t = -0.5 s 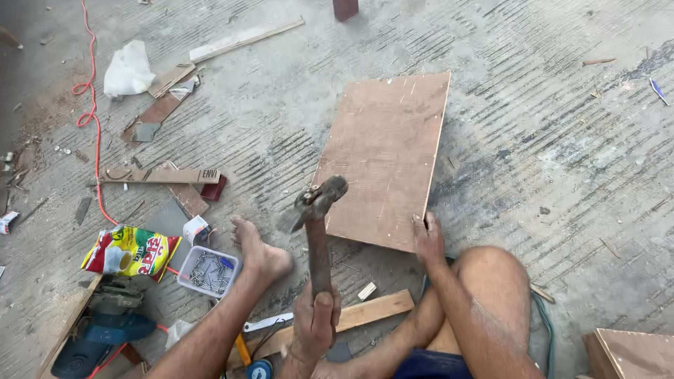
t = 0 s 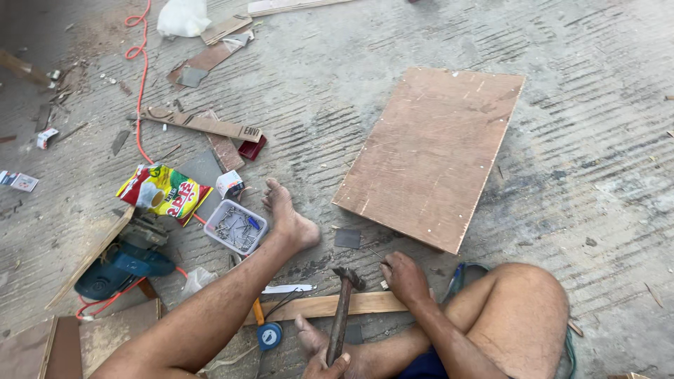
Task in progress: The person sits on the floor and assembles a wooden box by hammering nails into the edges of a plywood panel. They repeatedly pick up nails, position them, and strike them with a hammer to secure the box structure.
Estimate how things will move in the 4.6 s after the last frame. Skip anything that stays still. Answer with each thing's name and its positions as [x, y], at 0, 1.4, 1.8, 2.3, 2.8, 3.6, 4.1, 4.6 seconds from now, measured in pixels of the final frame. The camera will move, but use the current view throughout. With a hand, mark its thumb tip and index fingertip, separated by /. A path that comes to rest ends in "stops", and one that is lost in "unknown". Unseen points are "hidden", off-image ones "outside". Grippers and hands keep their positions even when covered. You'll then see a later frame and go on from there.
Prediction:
claw hammer with brown handle: [341, 314] [342, 300] stops
small metal nail: hidden hidden hidden hidden [197, 194] [362, 252] [370, 291] [408, 213]
left hand: [267, 181]/[265, 200] [110, 293]/[111, 277] [239, 217]/[238, 220] [253, 226]/[257, 227] [203, 201]/[203, 200] [272, 180]/[267, 191] [264, 182]/[264, 198] [256, 183]/[263, 198]
right hand: [384, 265]/[387, 260] [383, 286]/[385, 261] [379, 281]/[379, 254] [389, 301]/[390, 269] [378, 305]/[382, 274] [386, 307]/[387, 286] [374, 303]/[372, 289] [410, 219]/[410, 218]

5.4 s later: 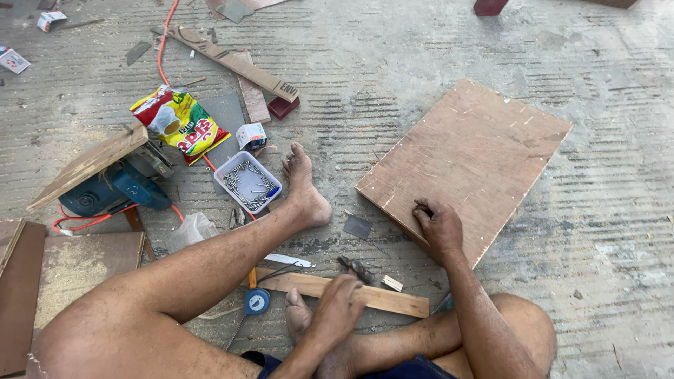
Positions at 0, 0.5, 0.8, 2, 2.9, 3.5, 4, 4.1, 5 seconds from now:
claw hammer with brown handle: [349, 273] [349, 273] [349, 273] [349, 285] [377, 240] [376, 235] [376, 241] [377, 214] [381, 241]
left hand: [293, 143]/[285, 161] [296, 141]/[286, 157] [296, 142]/[287, 158] [299, 142]/[289, 159] [301, 141]/[289, 161] [305, 138]/[291, 161] [303, 141]/[294, 162] [300, 144]/[291, 162] [310, 146]/[303, 158]
right hand: [415, 210]/[419, 203] [415, 210]/[418, 206] [415, 210]/[418, 206] [411, 213]/[415, 195] [411, 214]/[419, 189] [442, 214]/[458, 181] stops

